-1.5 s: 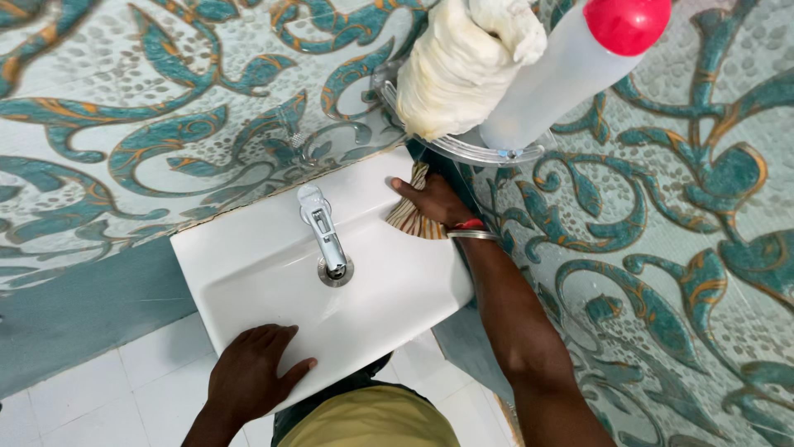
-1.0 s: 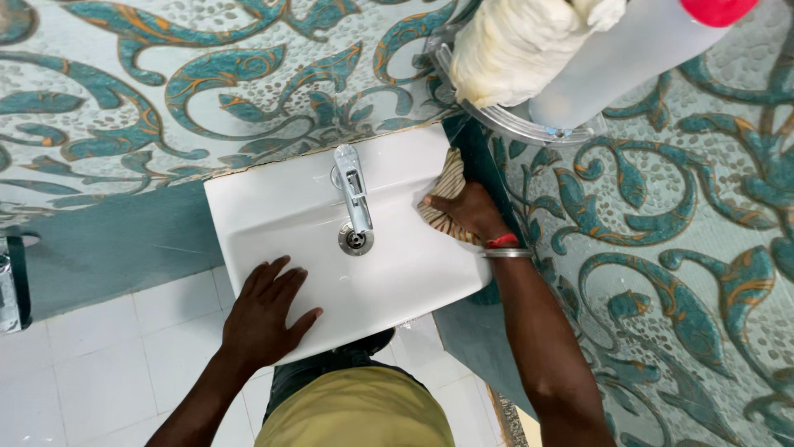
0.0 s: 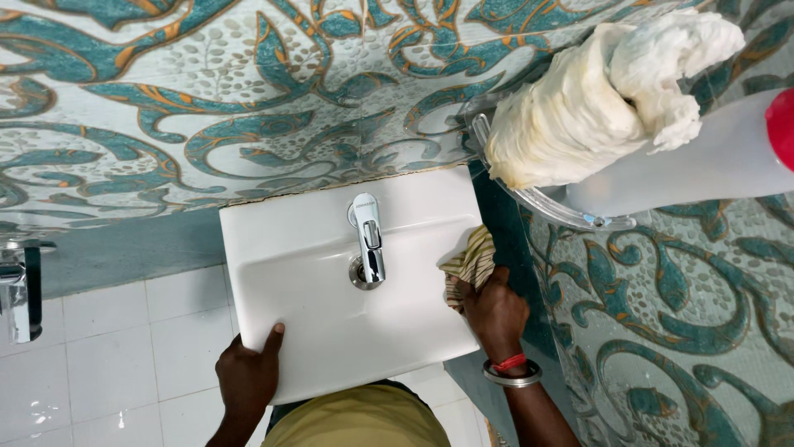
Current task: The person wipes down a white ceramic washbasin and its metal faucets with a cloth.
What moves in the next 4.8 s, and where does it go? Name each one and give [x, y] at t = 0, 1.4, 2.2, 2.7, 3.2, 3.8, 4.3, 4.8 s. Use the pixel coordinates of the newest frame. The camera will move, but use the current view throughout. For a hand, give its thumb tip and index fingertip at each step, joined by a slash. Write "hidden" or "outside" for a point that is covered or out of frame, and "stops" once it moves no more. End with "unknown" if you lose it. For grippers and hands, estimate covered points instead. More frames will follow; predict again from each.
striped yellow cloth: [470, 263] [475, 263] [483, 264] [503, 346] hidden hidden hidden hidden
left hand: [282, 326]/[268, 338] [285, 325]/[273, 336] [285, 322]/[272, 325] [282, 325]/[268, 328] [225, 323]/[268, 319] [269, 324]/[291, 310] [262, 324]/[287, 309] [256, 320]/[283, 302]
right hand: [457, 283]/[493, 279] [464, 279]/[497, 278] [480, 281]/[501, 280] [505, 327]/[482, 308] [489, 320]/[462, 290] [461, 308]/[452, 285] [458, 300]/[442, 281] [466, 299]/[442, 282]

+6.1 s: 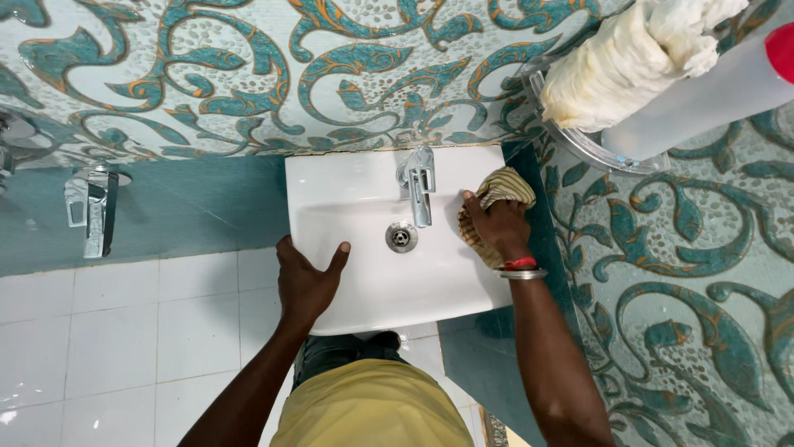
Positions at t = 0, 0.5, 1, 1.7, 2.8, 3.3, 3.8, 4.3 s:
striped yellow cloth: [498, 205] [493, 168] [473, 186] [322, 229] [446, 180] [457, 159] [497, 179] [545, 291]
left hand: [350, 250]/[291, 236] [340, 256]/[290, 230] [326, 254]/[278, 224] [297, 247]/[270, 218] [318, 235]/[263, 198] stops
right hand: [467, 198]/[494, 206] [439, 198]/[478, 168] [387, 230]/[418, 220] [292, 261]/[306, 276] [428, 186]/[435, 192] [448, 156]/[458, 148] [520, 179]/[512, 169] [596, 290]/[578, 242]

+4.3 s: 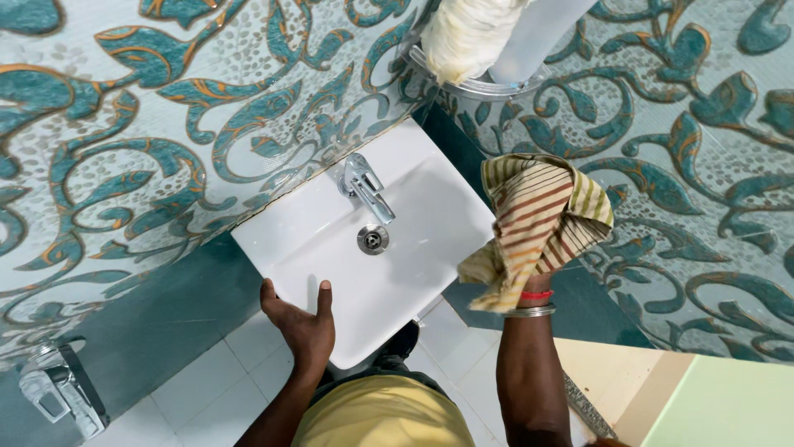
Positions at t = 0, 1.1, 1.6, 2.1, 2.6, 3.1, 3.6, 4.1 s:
striped yellow cloth: [536, 221] [399, 237] [373, 241] [393, 245] [406, 201] [406, 202] [414, 234] [356, 338]
left hand: [330, 287]/[265, 283] [330, 288]/[263, 282] [329, 289]/[262, 284] [328, 290]/[264, 279] [329, 292]/[263, 280] [330, 292]/[262, 281] [329, 293]/[264, 280] [306, 293]/[264, 280]
right hand: [570, 199]/[538, 173] [396, 262]/[404, 221] [382, 269]/[373, 254] [380, 278]/[389, 278] [396, 241]/[406, 226] [404, 237]/[397, 216] [369, 272]/[401, 285] [361, 367]/[389, 372]

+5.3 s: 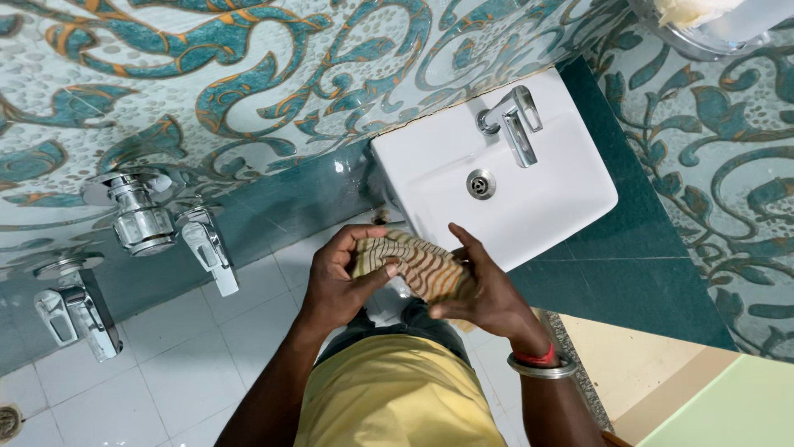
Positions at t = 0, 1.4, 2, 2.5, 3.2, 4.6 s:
striped yellow cloth: [413, 266] [512, 251] [526, 260] [678, 133] [619, 122] [487, 227]
left hand: [394, 268]/[382, 228] [518, 280]/[510, 270] [530, 303]/[527, 216] [509, 268]/[483, 211] [515, 260]/[491, 215] [450, 181]/[470, 190]
right hand: [436, 307]/[450, 230] [532, 227]/[497, 208] [528, 233]/[517, 238] [688, 94]/[677, 129] [658, 86]/[632, 100] [589, 207]/[547, 178]

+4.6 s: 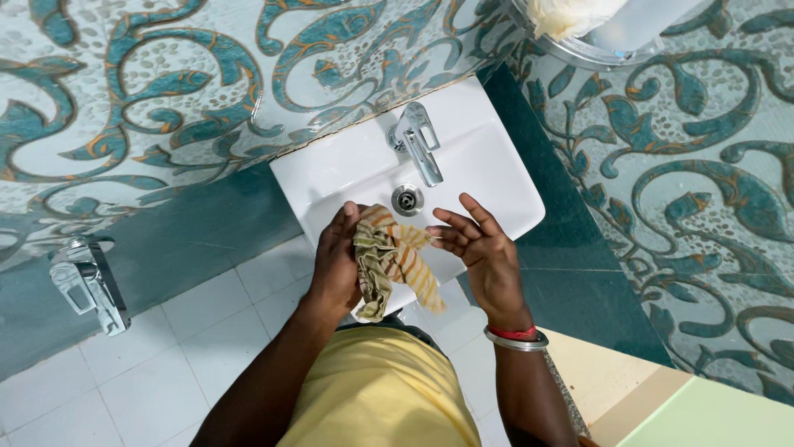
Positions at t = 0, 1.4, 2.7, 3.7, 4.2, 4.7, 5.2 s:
striped yellow cloth: [390, 257] [357, 229] [384, 270] [366, 283] [420, 296] [411, 290] [409, 311]
left hand: [345, 209]/[373, 216] [297, 215]/[329, 203] [422, 289]/[432, 259] [339, 242]/[369, 219] [384, 294]/[395, 271] [375, 278]/[375, 264] [365, 289]/[364, 274]
right hand: [485, 238]/[460, 200] [567, 246]/[488, 192] [531, 274]/[421, 251] [394, 299]/[421, 245] [465, 268]/[463, 267] [442, 275]/[436, 272] [484, 291]/[488, 297]

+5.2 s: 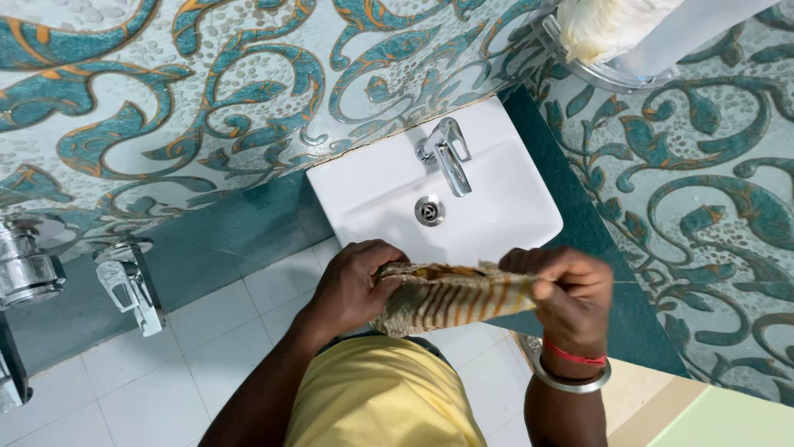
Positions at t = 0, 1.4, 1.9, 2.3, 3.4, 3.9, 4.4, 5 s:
striped yellow cloth: [449, 298] [390, 246] [401, 245] [410, 239] [422, 226] [483, 196] [527, 198] [515, 228]
left hand: [404, 279]/[403, 265] [318, 290]/[307, 258] [364, 260]/[351, 221] [375, 232]/[358, 195] [395, 247]/[370, 217] [396, 291]/[373, 252] [384, 290]/[376, 253] [381, 289]/[374, 253]
right hand: [525, 277]/[526, 284] [421, 301]/[432, 268] [341, 254]/[360, 216] [356, 241]/[358, 226] [399, 238]/[424, 247] [449, 219]/[465, 197] [489, 203]/[521, 183] [473, 230]/[505, 235]

